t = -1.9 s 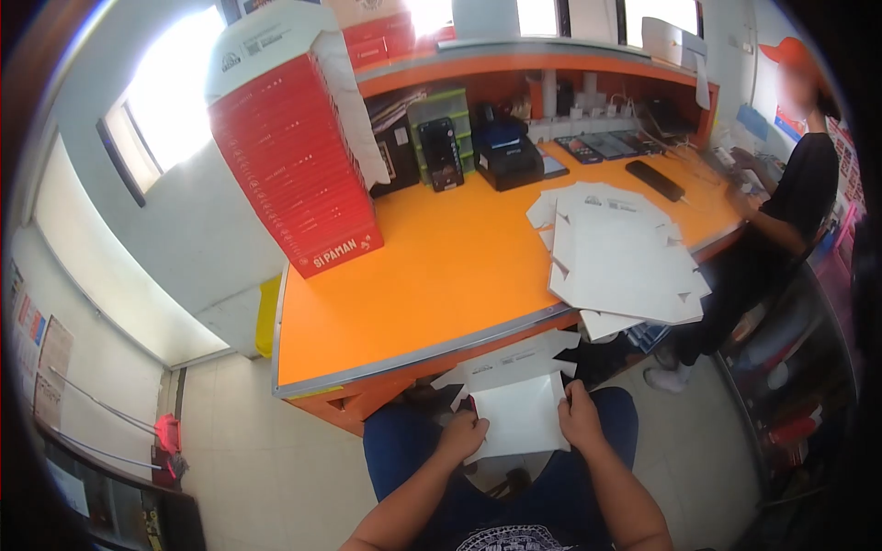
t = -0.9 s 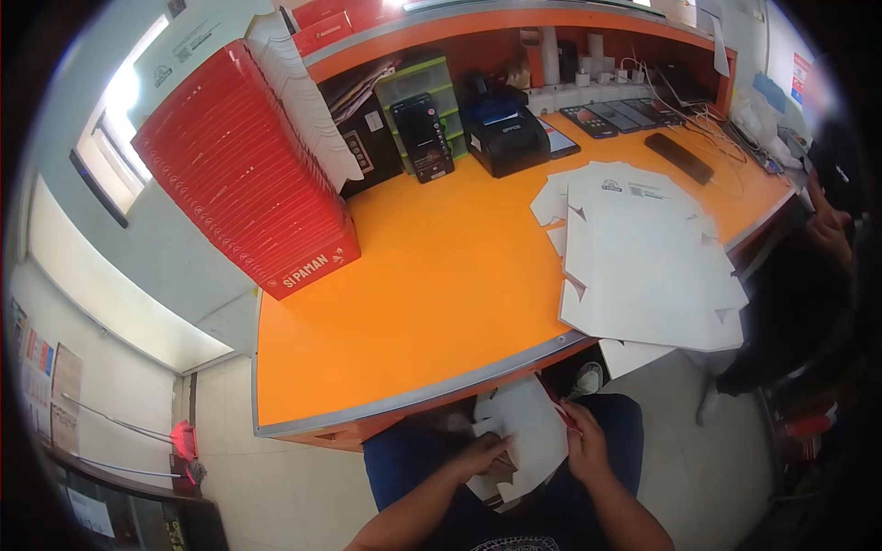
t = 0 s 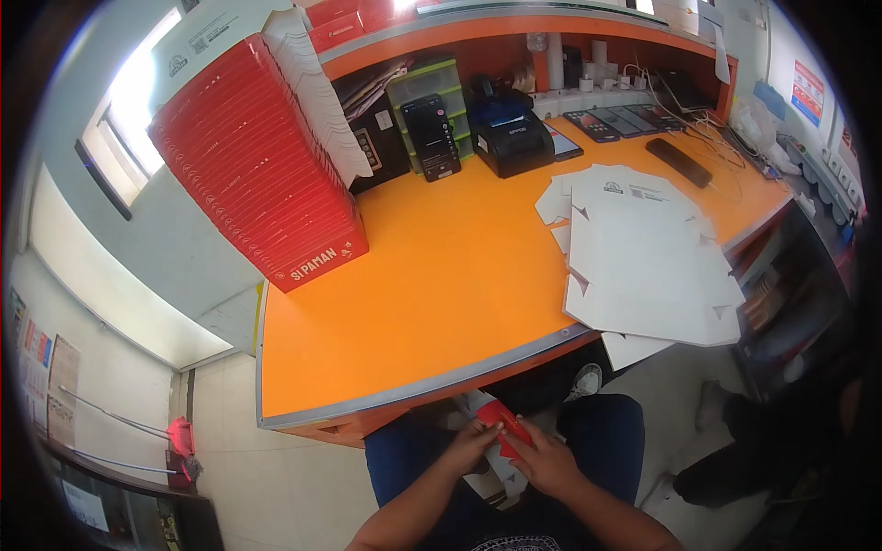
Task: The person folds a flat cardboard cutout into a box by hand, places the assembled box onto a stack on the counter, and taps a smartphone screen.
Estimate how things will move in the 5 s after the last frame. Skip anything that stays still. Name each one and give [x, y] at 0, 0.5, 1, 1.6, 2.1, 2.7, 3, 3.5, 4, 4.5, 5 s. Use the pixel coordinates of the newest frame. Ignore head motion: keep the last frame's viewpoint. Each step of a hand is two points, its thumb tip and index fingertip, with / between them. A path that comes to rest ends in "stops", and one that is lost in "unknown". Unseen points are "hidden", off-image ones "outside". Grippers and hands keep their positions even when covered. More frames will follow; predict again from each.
red and white cardboard box: [499, 434] [503, 435] [505, 435] [506, 435] [509, 428] [527, 460] [530, 449] [526, 452] [523, 452] [516, 432] [544, 410]
left hand: [498, 422]/[508, 422] [501, 420]/[510, 426] [501, 424]/[514, 425] [509, 430]/[521, 438] [510, 431]/[518, 432] [527, 472]/[532, 480] [525, 449]/[524, 460] [524, 457]/[527, 459] [525, 451]/[523, 458] [503, 423]/[516, 429] [519, 459]/[518, 434]
right hand: [515, 463]/[508, 432] [515, 461]/[511, 432] [517, 459]/[513, 430] [518, 455]/[517, 424] [525, 446]/[531, 415] [536, 441]/[541, 426] [541, 435]/[550, 419] [535, 443]/[537, 432] [534, 445]/[530, 437] [513, 464]/[517, 420] [586, 401]/[591, 381]

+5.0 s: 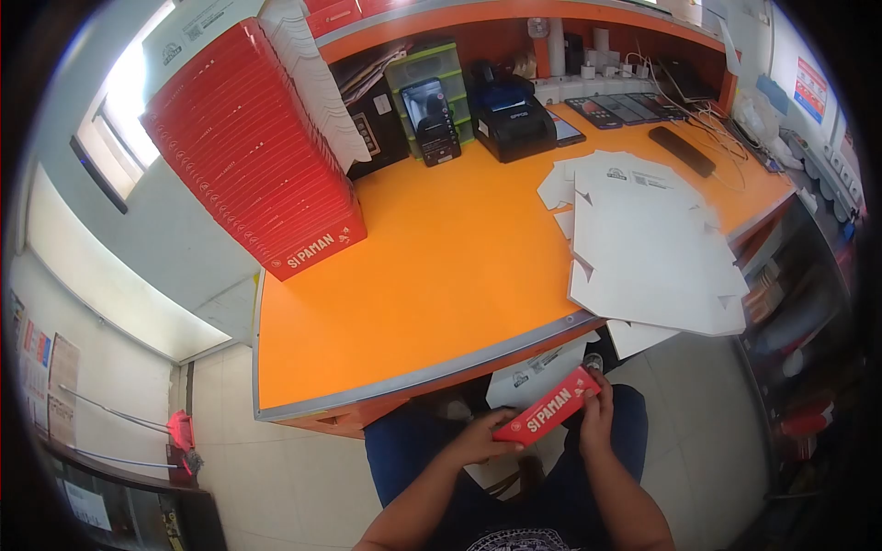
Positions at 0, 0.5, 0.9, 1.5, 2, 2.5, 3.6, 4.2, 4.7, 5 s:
red and white cardboard box: [546, 399] [534, 404] [517, 441] [519, 448] [516, 446] [510, 449] [518, 425] stops
left hand: [521, 449]/[520, 424] [493, 423]/[496, 416] [505, 437]/[503, 435] [506, 441]/[507, 438] [506, 440]/[505, 437] [508, 446]/[508, 438] [495, 419]/[497, 402] [499, 420]/[494, 406] [504, 424]/[504, 411] [507, 426]/[509, 414]
right hand: [588, 390]/[593, 370] [582, 383]/[576, 376] [529, 420]/[529, 409] [533, 425]/[543, 417] [529, 430]/[538, 420] [520, 447]/[520, 434] [537, 423]/[540, 416] [536, 428]/[539, 421] [517, 442]/[524, 434] [517, 443]/[522, 435]

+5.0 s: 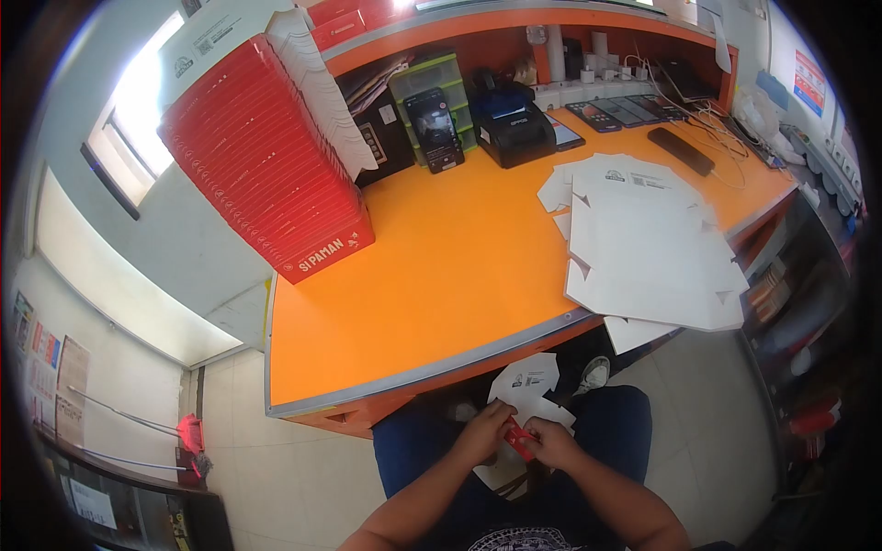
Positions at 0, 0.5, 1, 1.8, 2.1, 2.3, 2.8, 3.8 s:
left hand: [512, 424]/[514, 413] [531, 448]/[529, 399] [534, 455]/[523, 390] [528, 460]/[538, 409] stops
right hand: [521, 441]/[527, 434] [526, 429]/[527, 427] [529, 421]/[531, 419] [547, 405]/[547, 409] [544, 408]/[547, 411] [542, 409]/[546, 411] [547, 407]/[552, 407] [547, 409]/[539, 408]

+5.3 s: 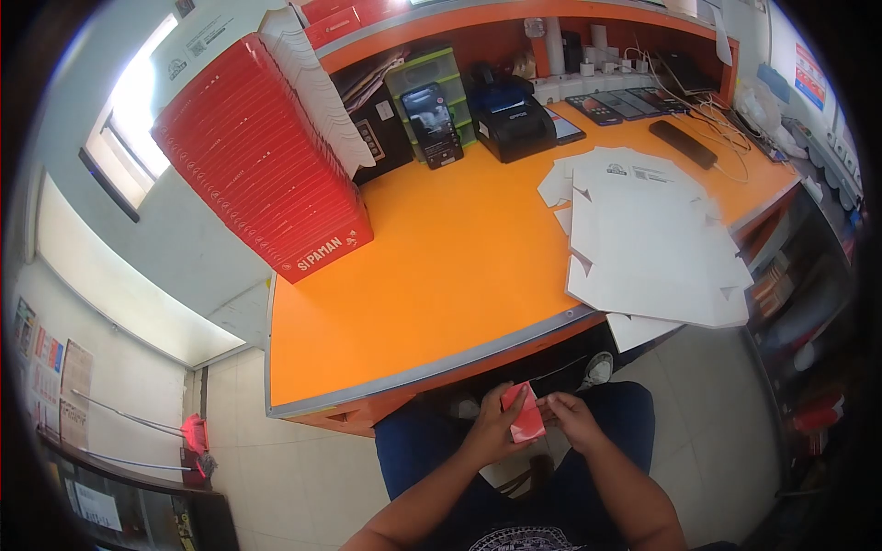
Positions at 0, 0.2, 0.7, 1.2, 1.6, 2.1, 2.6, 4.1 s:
red and white cardboard box: [524, 415] [518, 407] [516, 387] [527, 384] [524, 406] [518, 459] [449, 490] hidden
left hand: [533, 441]/[528, 388] [531, 431]/[516, 381] [479, 392]/[484, 384] [486, 396]/[498, 389] [467, 430]/[489, 426] [432, 517]/[459, 458] outside/[379, 493] unknown
right hand: [549, 399]/[538, 405] [560, 390]/[552, 393] [551, 395]/[545, 387] [564, 388]/[557, 382] [625, 375]/[602, 371] [634, 375]/[608, 368] [506, 393]/[508, 385] unknown

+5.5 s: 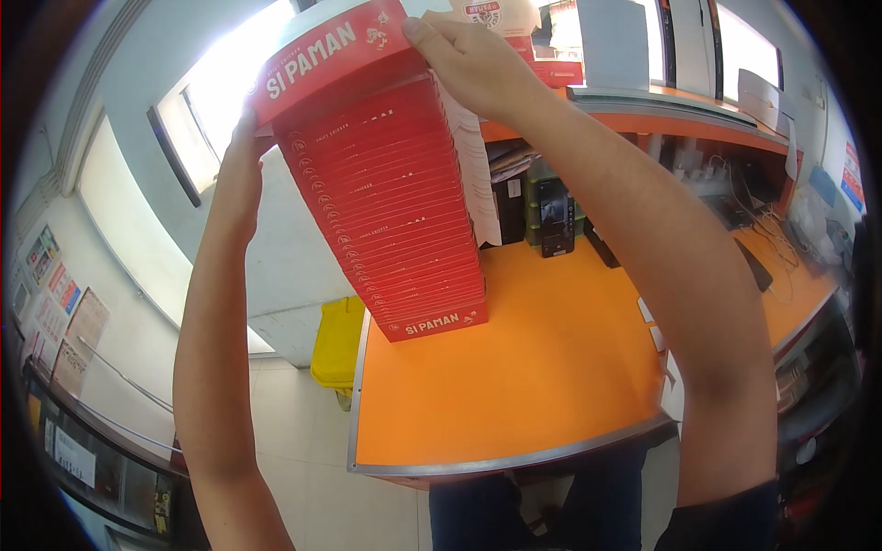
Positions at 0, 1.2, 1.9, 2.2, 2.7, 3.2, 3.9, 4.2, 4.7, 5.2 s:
red and white cardboard box: [331, 58] [350, 67] [353, 75] [351, 80] [352, 80] [352, 74] [351, 77] [350, 73] [360, 63] [360, 63]
left hand: [252, 104]/[269, 104] [275, 118]/[278, 122] [285, 122]/[295, 116] [284, 118]/[298, 115] [277, 120]/[280, 106] [268, 122]/[284, 103] [272, 114]/[303, 106] [271, 112]/[304, 105] [314, 214]/[321, 188] [355, 282]/[358, 258]
right hand: [405, 30]/[418, 56] [407, 76]/[433, 60] [418, 66]/[420, 52] [410, 72]/[404, 44] [413, 87]/[410, 62] [416, 63]/[416, 46] [417, 58]/[404, 67] [421, 56]/[398, 59] [437, 229]/[473, 176] [459, 273]/[491, 227]

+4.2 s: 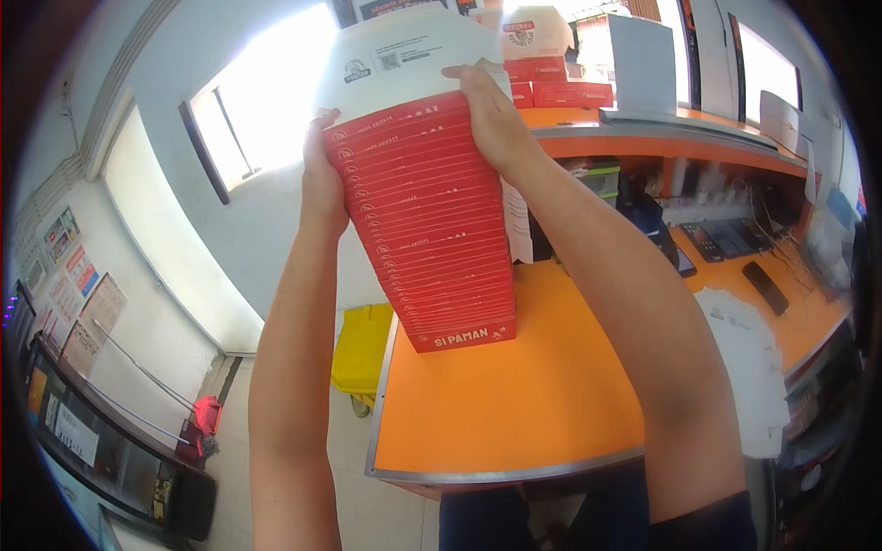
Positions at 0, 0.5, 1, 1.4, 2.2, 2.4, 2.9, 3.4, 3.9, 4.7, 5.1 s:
left hand: [318, 117]/[349, 113] [357, 221]/[361, 196] [390, 290]/[391, 267] [394, 292]/[398, 275] [387, 292]/[389, 273] [394, 292]/[396, 273] [394, 292]/[393, 272] [401, 294]/[399, 274] [401, 293]/[398, 274] [393, 293]/[392, 273] [416, 305]/[395, 279]
right hand: [468, 75]/[444, 76] [475, 244]/[511, 194] [491, 287]/[524, 245] [538, 263]/[547, 260] [527, 270]/[562, 248] [554, 263]/[602, 245] [525, 284]/[541, 254] [526, 285]/[544, 256] unknown

